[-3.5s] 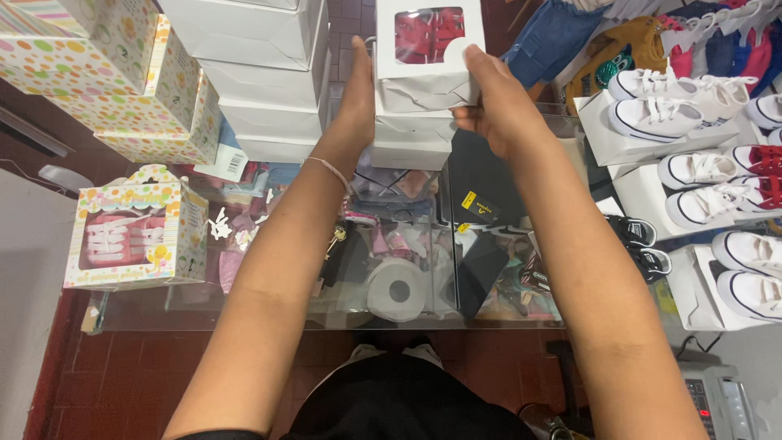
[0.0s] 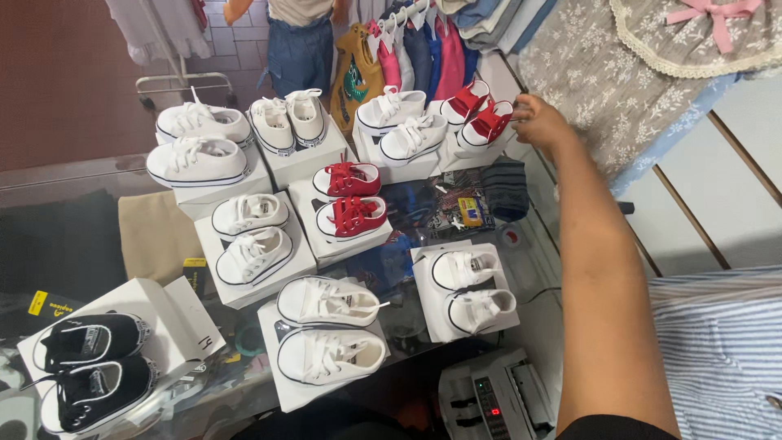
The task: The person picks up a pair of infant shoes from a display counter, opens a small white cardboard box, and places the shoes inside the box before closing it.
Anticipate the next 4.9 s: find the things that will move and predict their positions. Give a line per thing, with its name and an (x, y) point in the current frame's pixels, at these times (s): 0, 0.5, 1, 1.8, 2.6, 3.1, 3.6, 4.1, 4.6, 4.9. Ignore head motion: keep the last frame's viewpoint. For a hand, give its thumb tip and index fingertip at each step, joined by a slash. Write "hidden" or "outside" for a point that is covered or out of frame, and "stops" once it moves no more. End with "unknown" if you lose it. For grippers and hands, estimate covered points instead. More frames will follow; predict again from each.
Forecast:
white window box marked 16: (474, 145) (474, 145) (474, 145) (474, 188) (465, 212) outside outside outside outside outside
red infant sneaker with white toe: (464, 103) (464, 103) (464, 103) (483, 140) (491, 127) (63, 284) outside outside outside outside
red infant sneaker with white toe: (485, 126) (485, 126) (485, 126) (495, 171) (514, 180) (66, 425) outside outside outside outside
right hand: (517, 129)/(518, 95) (507, 149)/(498, 117) (506, 109)/(498, 89) (494, 209)/(517, 143) (520, 234)/(546, 115) outside/(186, 212) outside outside outside outside

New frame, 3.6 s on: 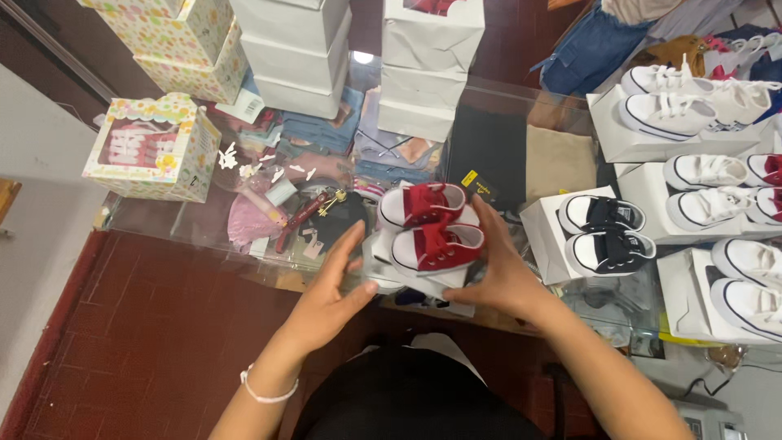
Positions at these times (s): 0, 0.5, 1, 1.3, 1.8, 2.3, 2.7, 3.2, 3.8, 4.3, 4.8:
white window box marked 16: (422, 259) (390, 256) (401, 230) (397, 231) (401, 221) (373, 186) stops
red infant sneaker with white toe: (422, 204) (389, 204) (494, 149) (490, 163) (502, 174) stops
red infant sneaker with white toe: (437, 246) (400, 247) (477, 184) (464, 188) (475, 190) (474, 189) (450, 271) (457, 268) (447, 266) (453, 267) (465, 264)
left hand: (375, 285)/(362, 227) (378, 287)/(346, 220) (365, 248)/(346, 216) (371, 232)/(360, 212) (370, 261)/(339, 201) (351, 240)/(295, 192) (432, 321)/(401, 225) (453, 292)/(459, 265) (436, 282)/(433, 251) (456, 286)/(439, 247) (457, 288)/(457, 257)
right hand: (447, 301)/(478, 199) (429, 242)/(414, 207) (507, 173)/(513, 174) (485, 196)/(488, 175) (421, 257)/(459, 200) (475, 218)/(486, 202) (489, 285)/(488, 273) (472, 271)/(461, 268) (468, 268)/(466, 275) (516, 272)/(525, 266) (489, 280)/(490, 267)

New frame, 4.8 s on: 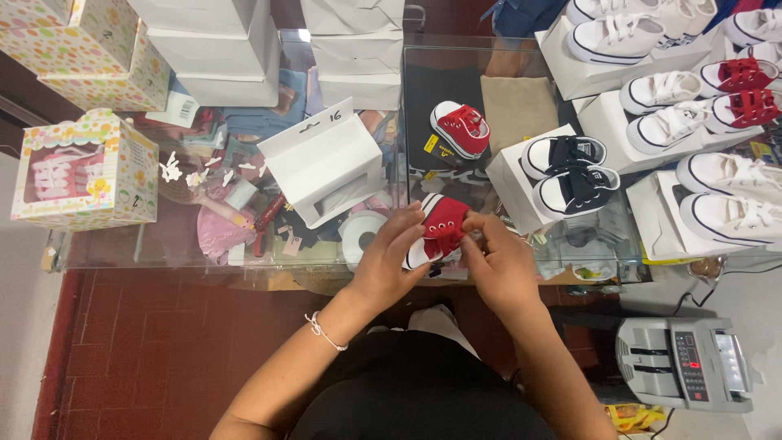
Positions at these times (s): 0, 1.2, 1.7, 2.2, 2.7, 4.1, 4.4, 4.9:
white window box marked 16: (323, 166) (323, 166) (323, 166) (323, 166) (323, 166) (323, 167) (349, 196) (367, 214)
red infant sneaker with white toe: (459, 128) (468, 129) (480, 143) (463, 167) (485, 161) (423, 203) stops
red infant sneaker with white toe: (437, 229) (448, 231) (454, 234) stops
left hand: (435, 255)/(427, 224) (447, 157)/(452, 97) (453, 168)/(457, 127) (439, 196)/(439, 164) (466, 185)/(462, 143) (326, 209)/(237, 157) (347, 234)/(296, 193) (356, 245)/(327, 204)
right hand: (465, 240)/(464, 228) (467, 233)/(476, 222) (500, 233)/(507, 216) (474, 178)/(470, 165) (473, 179)/(482, 190) (438, 195)/(429, 183) (380, 223)/(371, 196) (381, 244)/(365, 193)

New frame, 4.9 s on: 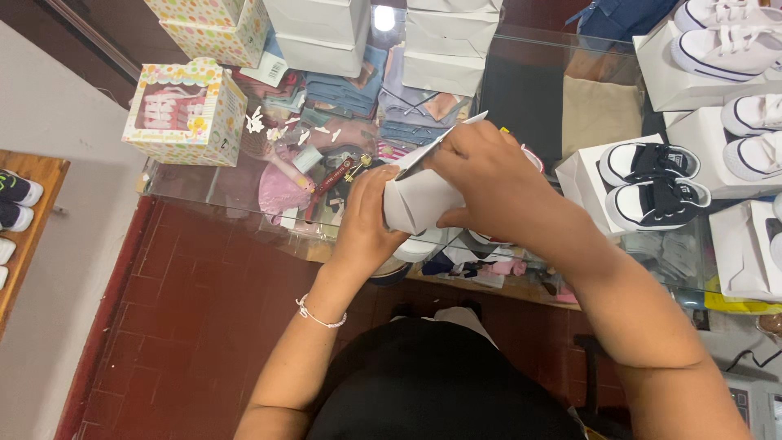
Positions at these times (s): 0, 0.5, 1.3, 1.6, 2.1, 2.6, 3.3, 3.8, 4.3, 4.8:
white window box marked 16: (428, 189) (403, 170) (407, 180) (405, 172) (402, 192) (405, 145) (411, 163) (405, 157) (421, 146) (421, 146)
red infant sneaker with white toe: (530, 159) (530, 159) (530, 159) (530, 159) (530, 159) (530, 159) (530, 159) (530, 159) (505, 164) (545, 252)
left hand: (411, 218)/(392, 172) (386, 211)/(346, 146) (399, 231)/(364, 130) (389, 210)/(360, 120) (420, 125)/(412, 129) (296, 100)/(300, 87) (402, 183)/(384, 128) (391, 192)/(372, 117) (264, 263)/(264, 192) (530, 293)/(536, 214)
right hand: (438, 218)/(433, 165) (417, 259)/(404, 232) (429, 135)/(433, 127) (423, 146)/(434, 148) (424, 132)/(431, 132) (437, 95)/(434, 100) (380, 131)/(363, 130) (496, 112)/(500, 91) (536, 185)/(540, 185) (588, 273)/(575, 254)

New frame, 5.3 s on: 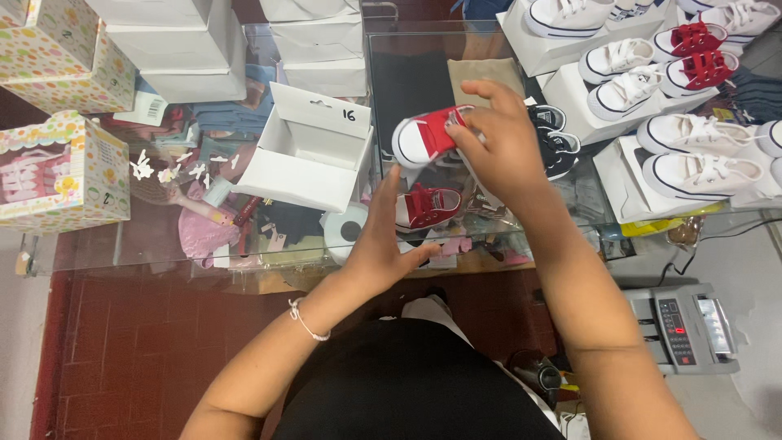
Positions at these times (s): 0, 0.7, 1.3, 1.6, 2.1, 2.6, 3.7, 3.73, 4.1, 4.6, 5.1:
red infant sneaker with white toe: (434, 136) (413, 148) (413, 148) (413, 148) (413, 148) (413, 148) (413, 146) (413, 146) (414, 149) (367, 31) hidden
red infant sneaker with white toe: (426, 207) (439, 209) (429, 205) (436, 215) (441, 213) (439, 226) (426, 193) (425, 191) (421, 189) (390, 99) (264, 123)
left hand: (439, 242)/(396, 164) (433, 230)/(425, 193) (430, 233)/(421, 187) (447, 252)/(427, 191) (438, 239)/(432, 204) (440, 254)/(424, 213) (423, 218)/(403, 175) (422, 216)/(402, 174) (379, 244)/(367, 231) (275, 178)/(269, 139) (282, 167)/(287, 157)
right hand: (447, 131)/(459, 136) (455, 206)/(458, 210) (447, 201)/(445, 211) (465, 205)/(461, 214) (474, 217)/(467, 215) (460, 233)/(447, 236) (459, 171)/(446, 148) (458, 171)/(444, 146) (441, 169)/(430, 151) (416, 49)/(419, 46) (286, 134)/(290, 134)

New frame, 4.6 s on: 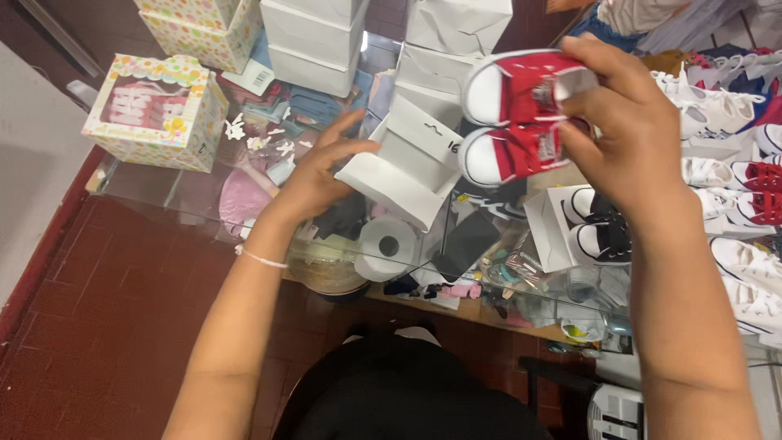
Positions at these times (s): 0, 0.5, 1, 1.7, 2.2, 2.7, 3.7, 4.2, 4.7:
white window box marked 16: (406, 161) (409, 169) (408, 174) (429, 178) (418, 183) (413, 184) (448, 163) (582, 42) outside
red infant sneaker with white toe: (523, 88) hidden hidden (436, 167) hidden hidden (449, 197) (590, 89) outside
red infant sneaker with white toe: (519, 152) (394, 135) (398, 148) (401, 163) hidden hidden (424, 185) (549, 70) outside
left hand: (362, 180)/(376, 146) (375, 174)/(383, 166) (376, 181)/(381, 162) (411, 201)/(401, 140) (409, 187)/(394, 135) (382, 168)/(396, 152) (350, 202)/(340, 172) (362, 206)/(358, 186) (353, 206)/(354, 190)
right hand: (558, 116)/(564, 115) (408, 150)/(411, 151) (398, 173)/(387, 161) (474, 230)/(481, 152) (453, 160)/(445, 151) (457, 165)/(438, 158) (454, 205)/(503, 153) (628, 73)/(681, 21) outside

